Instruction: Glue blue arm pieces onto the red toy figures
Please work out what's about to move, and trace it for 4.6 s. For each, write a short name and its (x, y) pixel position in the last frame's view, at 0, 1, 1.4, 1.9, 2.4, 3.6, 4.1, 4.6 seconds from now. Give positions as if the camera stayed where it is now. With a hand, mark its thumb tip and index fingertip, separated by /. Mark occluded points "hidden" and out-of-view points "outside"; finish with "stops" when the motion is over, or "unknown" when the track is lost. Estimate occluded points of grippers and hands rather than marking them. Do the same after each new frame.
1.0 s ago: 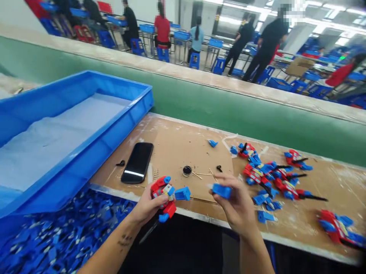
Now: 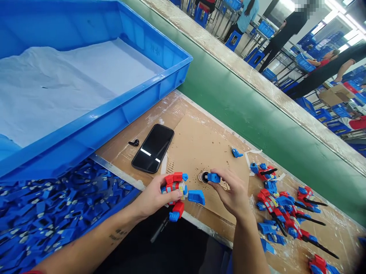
red and blue toy robot: (176, 193) (179, 195) (179, 193) (185, 198) (186, 203) (196, 216) outside (292, 256)
blue toy limb piece: (214, 178) (223, 173) (234, 175) (221, 198) (214, 202) (211, 197) outside hidden
left hand: (185, 193)/(181, 185) (187, 196)/(182, 187) (187, 194)/(183, 184) (195, 205)/(189, 198) (194, 212)/(193, 205) (201, 221)/(201, 197) unknown
right hand: (211, 180)/(211, 173) (219, 175)/(221, 164) (228, 176)/(235, 163) (216, 199)/(220, 185) (208, 201)/(209, 187) (219, 271)/(238, 254) outside outside/(306, 273)

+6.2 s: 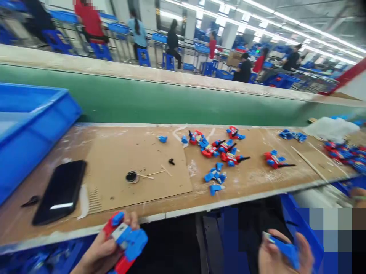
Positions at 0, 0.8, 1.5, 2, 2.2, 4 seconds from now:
red and blue toy robot: (122, 240) (115, 211) (125, 209) (130, 200) (186, 201) (275, 170)
blue toy limb piece: (285, 250) (142, 168) (136, 186) (145, 181) (202, 191) hidden
blue toy limb piece: (219, 167) (219, 167) (219, 167) (219, 167) (219, 167) (192, 173)
left hand: (112, 242)/(125, 225) (108, 208)/(114, 207) (120, 206)/(123, 204) (137, 201)/(138, 191) (181, 201)/(183, 185) unknown
right hand: (270, 240)/(284, 226) (132, 170)/(146, 161) (125, 192)/(136, 179) (137, 200)/(151, 172) (198, 199)/(203, 186) (185, 173)/(186, 168)

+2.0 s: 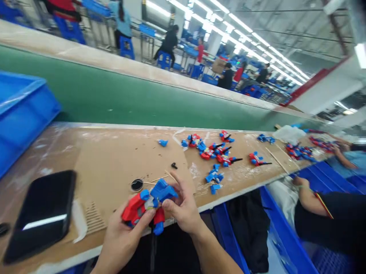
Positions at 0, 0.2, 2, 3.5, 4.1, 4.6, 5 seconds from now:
red and blue toy robot: (144, 209) (196, 204) (259, 169) stops
red and blue toy robot: (224, 160) (224, 160) hidden (125, 220) (133, 218) (159, 180) (235, 172)
blue toy limb piece: (161, 188) (212, 193) hidden hidden hidden hidden hidden
blue toy limb piece: (216, 167) (216, 167) (201, 176) (140, 195) (152, 198) (179, 165) (244, 164)
left hand: (155, 210)/(150, 199) (198, 204)/(192, 189) unknown
right hand: (158, 209)/(164, 179) (210, 201)/(209, 188) (194, 177)/(194, 172) (134, 202)/(136, 188) (142, 207)/(144, 193) (166, 231)/(182, 191) (240, 179)/(238, 177)

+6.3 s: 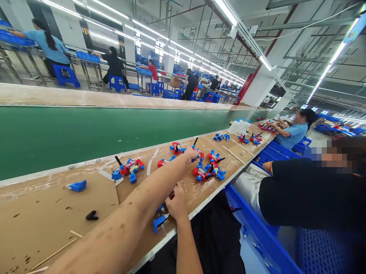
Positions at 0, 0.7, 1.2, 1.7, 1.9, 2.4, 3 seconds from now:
red and blue toy robot: (196, 155) hidden hidden hidden outside outside outside
blue toy limb piece: (152, 197) (119, 219) outside outside outside outside outside
right hand: (165, 194)/(165, 190) (125, 224)/(132, 207) outside outside/(14, 238) outside/(16, 238) outside outside

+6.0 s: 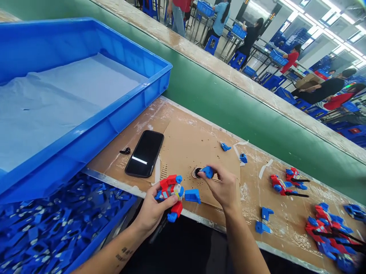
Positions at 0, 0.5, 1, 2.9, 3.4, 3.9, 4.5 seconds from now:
red and blue toy robot: (172, 195) (189, 200) (190, 201) hidden hidden hidden hidden
red and blue toy robot: (280, 186) (280, 186) (280, 186) (298, 180) (248, 202) (182, 230) (167, 206)
blue toy limb piece: (207, 172) (225, 191) (220, 193) hidden hidden hidden hidden
blue toy limb piece: (266, 213) (266, 213) (266, 213) (266, 215) (255, 189) (238, 183) (216, 175)
left hand: (179, 195)/(176, 180) (200, 203)/(194, 189) (203, 206)/(197, 193) (307, 185)/(303, 173) unknown
right hand: (202, 172)/(207, 168) (218, 183)/(215, 190) (212, 188)/(209, 192) (282, 226)/(281, 216) (270, 190)/(259, 184) unknown

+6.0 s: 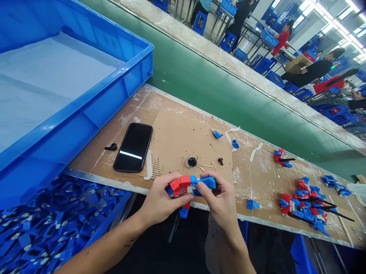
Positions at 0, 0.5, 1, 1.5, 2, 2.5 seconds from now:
red and blue toy robot: (182, 190) (183, 185) (266, 179) (274, 186) (277, 186) (277, 186)
red and blue toy robot: (281, 158) (281, 158) (281, 158) (281, 158) (292, 149) (160, 207)
blue toy limb piece: (207, 183) (204, 174) (286, 165) (284, 182) hidden hidden
blue toy limb piece: (252, 205) (252, 205) (252, 205) (252, 205) (247, 202) (242, 174)
left hand: (193, 195)/(189, 189) (198, 186)/(188, 174) (293, 183)/(258, 168) (291, 148)/(285, 142) (297, 153)/(296, 145) (169, 209)/(162, 189)
right hand: (197, 182)/(198, 178) (201, 178)/(203, 162) (265, 200)/(277, 188) (280, 195)/(280, 186) (251, 208)/(247, 197) (235, 176)/(235, 167)

